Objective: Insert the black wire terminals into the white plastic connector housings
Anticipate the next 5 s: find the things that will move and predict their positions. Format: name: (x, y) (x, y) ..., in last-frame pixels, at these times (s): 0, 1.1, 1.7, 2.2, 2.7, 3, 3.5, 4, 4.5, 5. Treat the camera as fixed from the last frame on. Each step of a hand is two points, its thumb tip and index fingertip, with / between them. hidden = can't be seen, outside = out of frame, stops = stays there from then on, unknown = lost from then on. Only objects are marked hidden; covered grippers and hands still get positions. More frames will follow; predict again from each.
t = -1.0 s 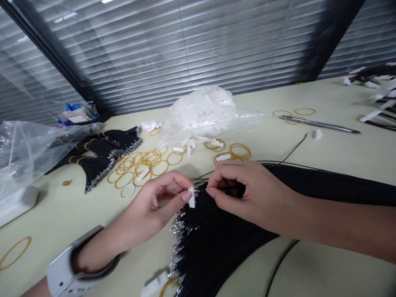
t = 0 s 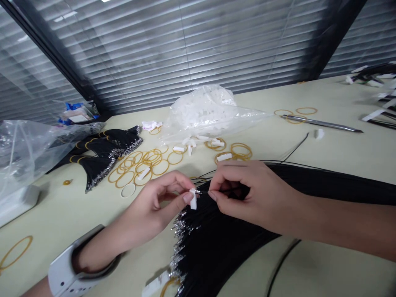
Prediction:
white plastic connector housing: (193, 199) (193, 199) (196, 202) (198, 205) (193, 196) (192, 194) (190, 189) (193, 194) (194, 198) (197, 205)
left hand: (195, 194)/(196, 195) (194, 195)/(194, 194) (197, 202)/(200, 201) (199, 203)/(202, 202) (196, 192)/(193, 189) (192, 191)/(190, 188) (193, 185)/(190, 185) (194, 191)/(194, 188) (196, 193)/(196, 193) (200, 203)/(203, 201)
right hand: (217, 194)/(220, 199) (216, 190)/(208, 184) (217, 193)/(207, 193) (220, 196)/(215, 200) (212, 186)/(217, 191) (216, 195)/(212, 191) (214, 193)/(213, 196) (218, 186)/(220, 194) (219, 189)/(219, 198) (213, 196)/(218, 201)

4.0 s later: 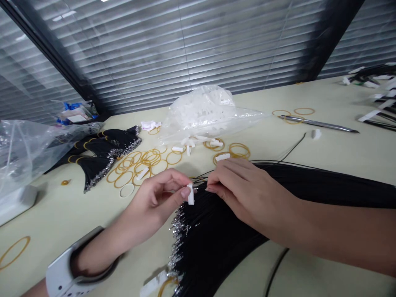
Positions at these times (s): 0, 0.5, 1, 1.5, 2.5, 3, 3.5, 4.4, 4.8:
white plastic connector housing: (191, 194) (192, 197) (195, 205) (181, 183) (178, 185) (179, 186) (181, 187) (185, 190) (190, 191)
black wire with metal terminal: (204, 189) (204, 192) (204, 199) hidden hidden hidden hidden hidden hidden
black wire with metal terminal: hidden hidden hidden hidden (201, 186) (203, 191) (204, 190) (203, 197) (201, 198)
left hand: (192, 191)/(192, 188) (194, 193)/(194, 192) (198, 202)/(201, 201) (182, 184)/(185, 184) (180, 180)/(178, 180) (182, 180)/(179, 183) (184, 182)/(182, 185) (190, 187)/(185, 186) (194, 189)/(188, 186)
right hand: (216, 186)/(218, 193) (217, 189)/(217, 198) (210, 196)/(216, 201) (208, 214)/(206, 205) (209, 189)/(210, 195) (211, 191)/(211, 198) (213, 189)/(214, 198) (209, 197)/(211, 202) (208, 199)/(208, 202)

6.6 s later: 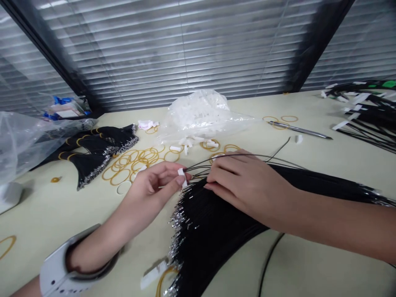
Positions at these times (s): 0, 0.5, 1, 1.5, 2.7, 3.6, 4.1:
white plastic connector housing: (183, 177) (181, 178) (181, 179) (181, 180) (187, 189) (180, 182) (184, 188)
black wire with metal terminal: hidden hidden hidden hidden hidden (206, 213) (202, 191)
left hand: (189, 179)/(186, 173) (186, 178)/(185, 174) (188, 178)/(187, 174) (187, 180)/(188, 177) (193, 188)/(193, 182) (184, 175)/(184, 184) (190, 184)/(190, 182)
right hand: (213, 184)/(214, 184) (209, 184)/(208, 188) (208, 190)/(203, 192) (212, 185)/(210, 188) (208, 191)/(206, 194) (215, 207)/(215, 216) (210, 191)/(208, 196)

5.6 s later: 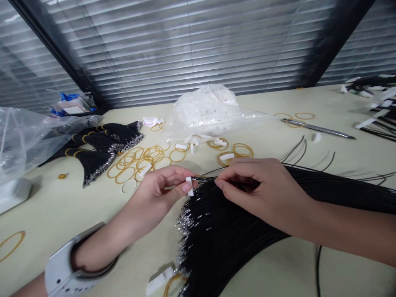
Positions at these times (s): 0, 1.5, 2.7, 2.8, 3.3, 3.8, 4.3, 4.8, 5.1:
white plastic connector housing: (189, 186) (190, 186) (200, 197) (200, 197) (204, 205) (194, 185) (191, 186) stops
black wire with metal terminal: (213, 180) (210, 182) (209, 199) (210, 200) (210, 205) hidden hidden hidden hidden
black wire with metal terminal: hidden hidden hidden hidden hidden hidden (207, 197) (209, 184) (212, 193)
left hand: (197, 185)/(198, 180) (196, 184)/(201, 180) (203, 197)/(208, 191) (204, 198)/(209, 194) (207, 203)/(214, 202) (198, 188)/(201, 180) (199, 190)/(197, 186) stops
right hand: (223, 181)/(222, 189) (219, 186)/(210, 183) (222, 203)/(215, 202) (222, 203)/(215, 202) (222, 205)/(214, 207) (220, 206)/(216, 206) (218, 198)/(213, 201) (217, 187)/(218, 193) (220, 191)/(210, 197)

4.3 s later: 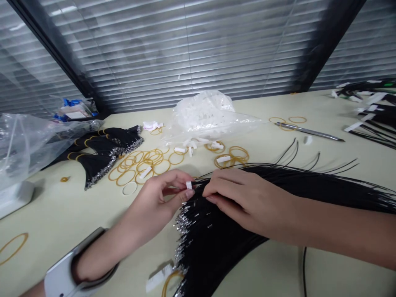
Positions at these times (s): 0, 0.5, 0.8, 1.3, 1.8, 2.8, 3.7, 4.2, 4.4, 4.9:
white plastic connector housing: (189, 186) (189, 186) (188, 185) (189, 186) (193, 192) (195, 196) (197, 202) (198, 202) (199, 202) (195, 200)
black wire with metal terminal: (204, 196) (205, 184) (207, 192) (204, 201) (206, 191) (204, 194) (206, 199) stops
left hand: (196, 191)/(195, 187) (196, 191)/(194, 187) (197, 191)/(195, 187) (197, 191)/(194, 188) (200, 199)/(199, 190) (201, 202)/(202, 196) (204, 209)/(204, 201) (203, 207)/(204, 202) (206, 204)/(205, 203) (200, 202)/(202, 197)
right hand: (214, 197)/(210, 200) (212, 187)/(213, 193) (214, 190)/(206, 196) (209, 202)/(207, 203) (218, 192)/(221, 199) (216, 196)/(215, 200) (217, 202)/(217, 208) (219, 202)/(222, 208) (221, 204)/(226, 209) (222, 205)/(225, 210)

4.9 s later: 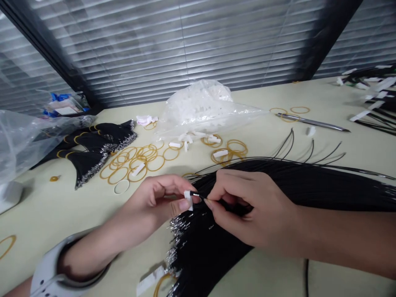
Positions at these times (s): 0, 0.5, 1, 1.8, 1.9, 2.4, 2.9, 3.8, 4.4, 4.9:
white plastic connector housing: (188, 200) (190, 201) (192, 203) (174, 185) (174, 186) (174, 187) (174, 187) (175, 183) (177, 187) (178, 188)
black wire with metal terminal: hidden hidden hidden hidden hidden hidden hidden (199, 240) (201, 190) (203, 194)
left hand: (194, 202)/(196, 196) (195, 204)/(197, 197) (199, 209)/(199, 203) (181, 182)/(181, 176) (180, 186)/(182, 179) (180, 188)/(180, 179) (181, 187)/(181, 178) (182, 186)/(183, 183) (184, 186)/(186, 180) (184, 190)/(183, 179)
right hand: (217, 204)/(219, 211) (215, 203)/(217, 210) (212, 206)/(213, 213) (213, 237)/(214, 239) (215, 234)/(217, 239) (209, 220)/(206, 225) (214, 196)/(205, 200) (203, 241)/(206, 244) (210, 188)/(208, 195) (213, 194)/(212, 205)

